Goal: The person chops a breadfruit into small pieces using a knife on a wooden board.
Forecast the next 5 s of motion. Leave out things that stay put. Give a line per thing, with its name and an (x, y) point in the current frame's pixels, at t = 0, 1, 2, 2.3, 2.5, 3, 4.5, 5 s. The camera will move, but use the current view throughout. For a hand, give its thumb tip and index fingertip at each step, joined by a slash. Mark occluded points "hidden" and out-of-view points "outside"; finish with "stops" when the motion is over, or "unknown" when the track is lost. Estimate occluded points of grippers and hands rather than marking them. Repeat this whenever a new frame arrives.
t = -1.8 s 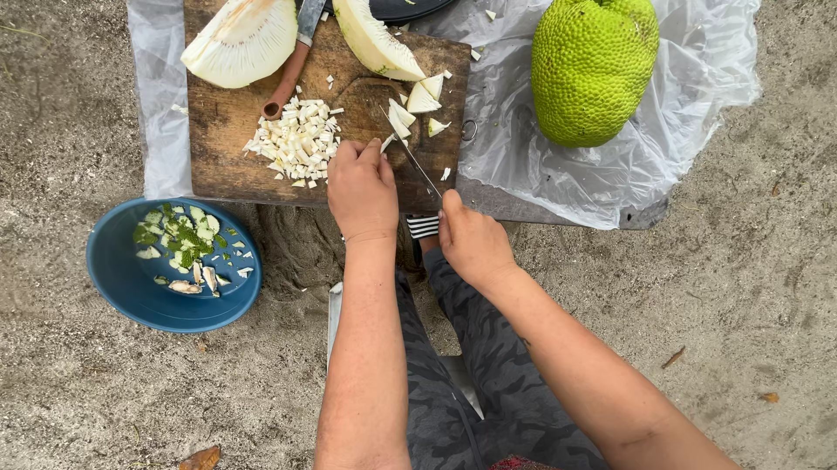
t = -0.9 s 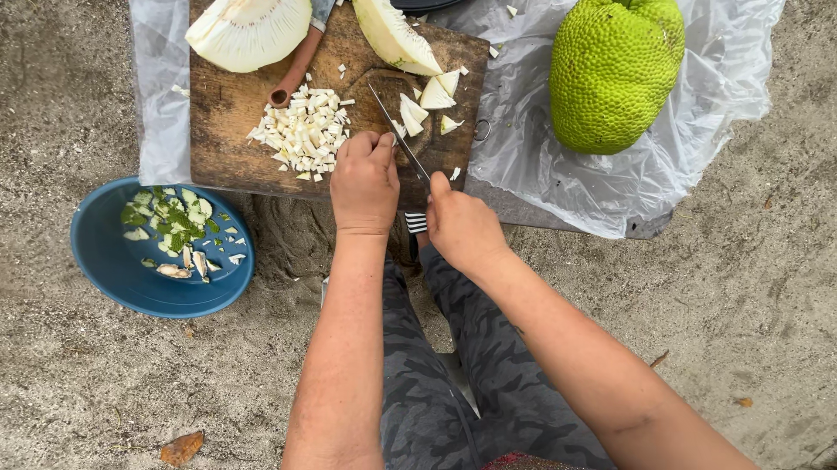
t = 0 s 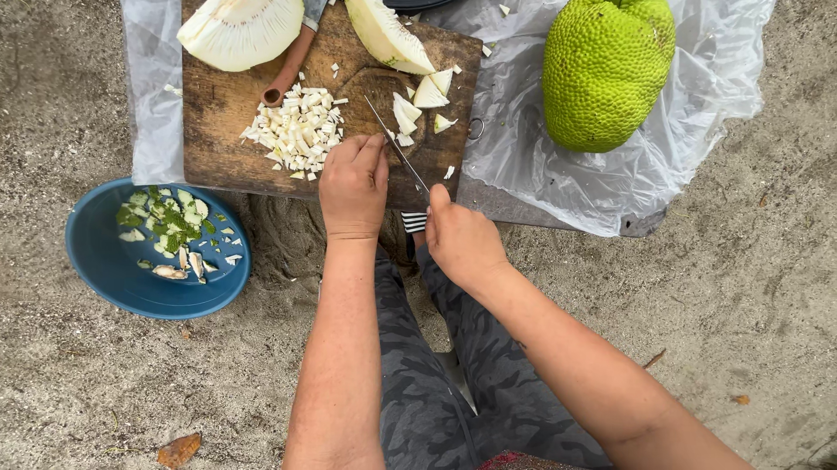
blue-handled kitchen knife: (408, 163) (400, 159) (408, 189) (445, 193) (444, 197) (416, 214) (446, 176) (425, 154)
narrow breadfruit slices: (405, 114) (405, 114) (405, 114) (405, 114) (421, 114) (422, 104) stops
left hand: (383, 150)/(379, 136) (378, 146)/(379, 139) (373, 151)/(371, 138) (381, 152)/(387, 121) (417, 149)/(413, 106) (403, 139)/(410, 127) (417, 152)/(418, 147) (408, 150)/(412, 141)
right hand: (431, 211)/(441, 206) (423, 206)/(433, 202) (428, 236)/(438, 227) (457, 244)/(467, 235) (451, 250)/(461, 244) (412, 239)/(421, 242) (462, 221)/(472, 217) (450, 203)/(454, 194)

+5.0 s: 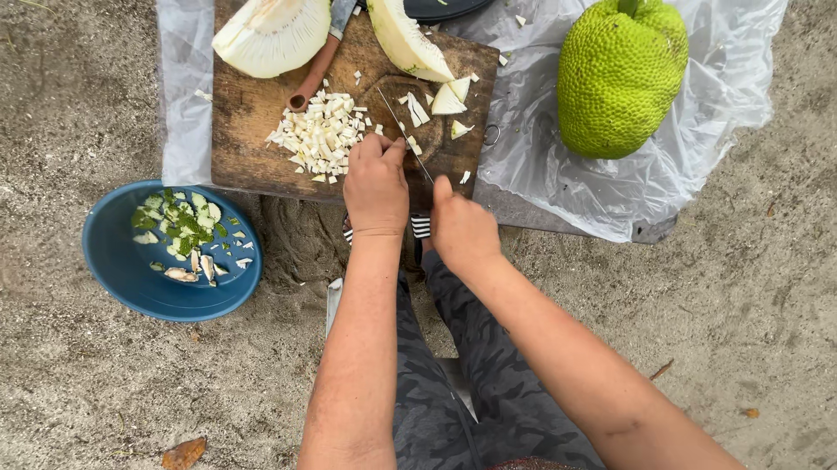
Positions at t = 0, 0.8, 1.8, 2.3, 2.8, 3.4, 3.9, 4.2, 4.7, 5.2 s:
blue-handled kitchen knife: (417, 158) (412, 157) (425, 197) (402, 175) (441, 189) (447, 175) (460, 172) (450, 173) (427, 140) (431, 163)
narrow breadfruit slices: (416, 110) (416, 110) (416, 110) (416, 110) (414, 113) (423, 114) (433, 119) (427, 125) (417, 129) (412, 129)
left hand: (399, 154)/(403, 145) (394, 156)/(394, 151) (384, 160)/(381, 133) (384, 158)/(359, 109) (402, 151)/(419, 110) (417, 106)/(425, 88) (431, 106)/(447, 93) (418, 130)/(416, 131) (412, 141)/(411, 133) (405, 137)/(402, 135)
right hand: (441, 207)/(446, 198) (439, 210)/(443, 197) (442, 242)/(452, 232) (424, 219)/(431, 208) (445, 236)/(458, 231) (449, 221)/(461, 218) (458, 214)/(468, 215) (454, 218)/(465, 214) (445, 196)/(452, 184) (452, 216)/(459, 207)

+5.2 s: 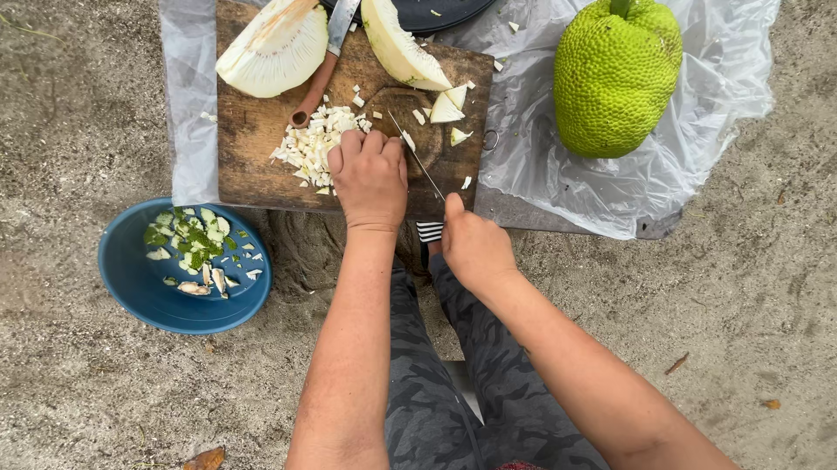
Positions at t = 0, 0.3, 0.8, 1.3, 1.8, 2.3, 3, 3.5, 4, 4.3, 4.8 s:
blue-handled kitchen knife: (426, 174) (400, 141) (414, 164) (458, 175) (492, 171) (480, 180) (437, 183) (427, 174) (450, 171) (436, 181) (421, 163)
small triangular breadfruit piece: (458, 136) (458, 136) (458, 136) (458, 136) (458, 136) (434, 148) (418, 149) (407, 147) stops
left hand: (399, 149)/(396, 148) (394, 155)/(394, 149) (396, 156)/(390, 151) (432, 143)/(427, 108) (428, 144)/(426, 130) (435, 152)/(437, 137) (399, 154)/(398, 149) (397, 159)/(397, 148) (406, 154)/(404, 140) (404, 154)/(398, 144) (404, 155)/(398, 144)
right hand: (449, 225)/(456, 216) (435, 193)/(435, 177) (437, 211)/(443, 202) (468, 218)/(477, 214) (500, 215)/(510, 214) (491, 221)/(502, 219) (456, 221)/(468, 217) (447, 212)/(457, 208) (467, 213)/(479, 211) (452, 221)/(462, 218) (444, 218)/(451, 207)

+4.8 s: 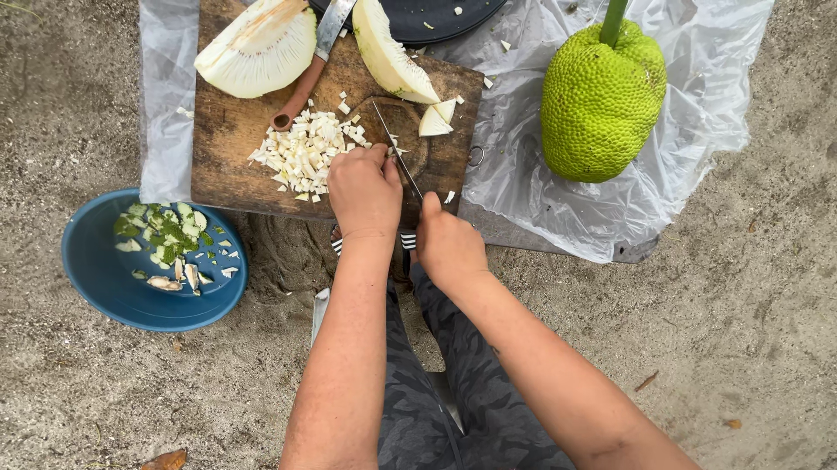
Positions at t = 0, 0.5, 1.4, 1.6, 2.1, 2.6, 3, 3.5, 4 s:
blue-handled kitchen knife: (405, 171) (415, 184) (429, 204) (445, 191) (467, 192) (456, 187) (433, 192) (434, 191) (419, 173)
larger triangular breadfruit slice: (433, 123) (433, 123) (433, 123) (433, 123) (433, 123) (413, 152) (407, 154) stops
left hand: (389, 162)/(383, 151) (384, 159)/(381, 146) (388, 160)/(383, 140) (418, 160)/(407, 130) (436, 148)/(419, 118) (410, 168)/(416, 130) (396, 167)/(387, 146) (394, 165)/(390, 157) (393, 165)/(389, 157)
right hand: (427, 227)/(434, 216) (433, 229)/(444, 226) (446, 251)/(456, 246) (458, 242)/(469, 236) (472, 232)/(483, 233) (466, 230)/(478, 227) (446, 230)/(459, 229) (454, 228)/(466, 227) (432, 207)/(442, 201)

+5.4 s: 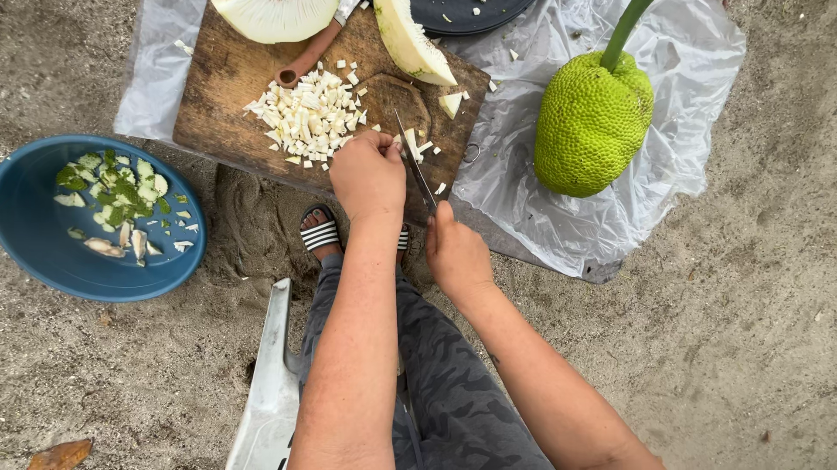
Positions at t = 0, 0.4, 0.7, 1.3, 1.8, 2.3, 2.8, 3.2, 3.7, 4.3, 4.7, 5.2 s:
blue-handled kitchen knife: (421, 181) (418, 164) (417, 177) (413, 196) (437, 201) (421, 182) (436, 194) (435, 201) (420, 183) (428, 200) (414, 179) (419, 208)
left hand: (395, 147)/(390, 145) (391, 147)/(391, 143) (389, 146)/(387, 140) (388, 149)/(386, 144) (413, 155)/(408, 152) (411, 156)/(405, 155) (403, 166)/(420, 153) (408, 173)/(406, 154) (406, 165)/(405, 155) (407, 166)/(406, 148) (403, 162)/(404, 153) (410, 165)/(408, 151)
right hand: (431, 222)/(442, 220) (426, 205)/(437, 204) (425, 219)/(435, 217) (415, 246)/(433, 238) (445, 235)/(453, 233) (434, 236)/(443, 215) (436, 230)/(446, 234) (434, 238)/(443, 240) (425, 230)/(432, 227) (430, 241)/(438, 243) (417, 222)/(426, 216) (422, 250)/(432, 251)

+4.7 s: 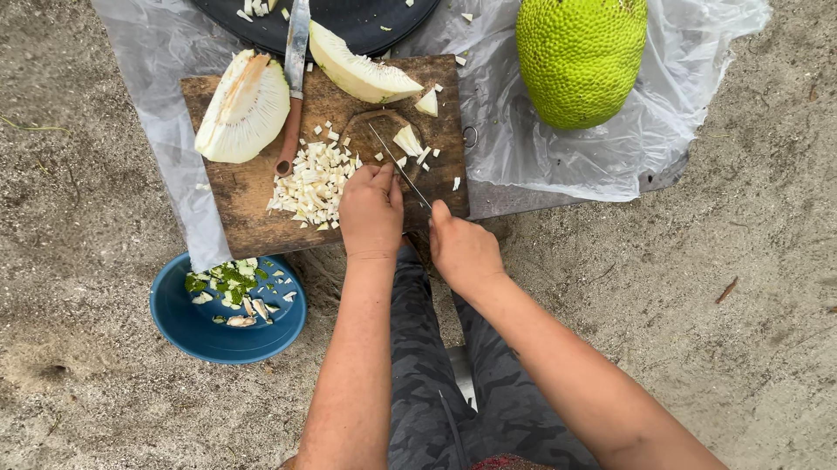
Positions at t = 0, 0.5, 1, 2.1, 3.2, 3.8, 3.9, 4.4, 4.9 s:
blue-handled kitchen knife: (413, 187) (432, 209) (461, 199) (427, 200) (432, 206) (423, 196) (424, 195) (417, 197) (429, 218)
larger triangular breadfruit slice: (407, 140) (407, 140) (407, 140) (402, 168) (399, 171) (400, 169) (399, 168) (394, 162) (395, 162)
left hand: (395, 178)/(393, 167) (400, 180)/(393, 167) (369, 175)/(362, 164) (397, 183)/(392, 163) (405, 187)/(386, 161) (396, 184)/(392, 164) (397, 182)/(392, 163) (393, 176)/(390, 164) (392, 175)/(388, 167)
right hand: (433, 225)/(440, 215) (450, 247)/(460, 243) (468, 239)/(479, 237) (441, 237)/(451, 234) (445, 243)/(457, 239) (438, 237)/(448, 231) (440, 235)/(449, 228) (432, 234)/(442, 228) (447, 258)/(455, 252)

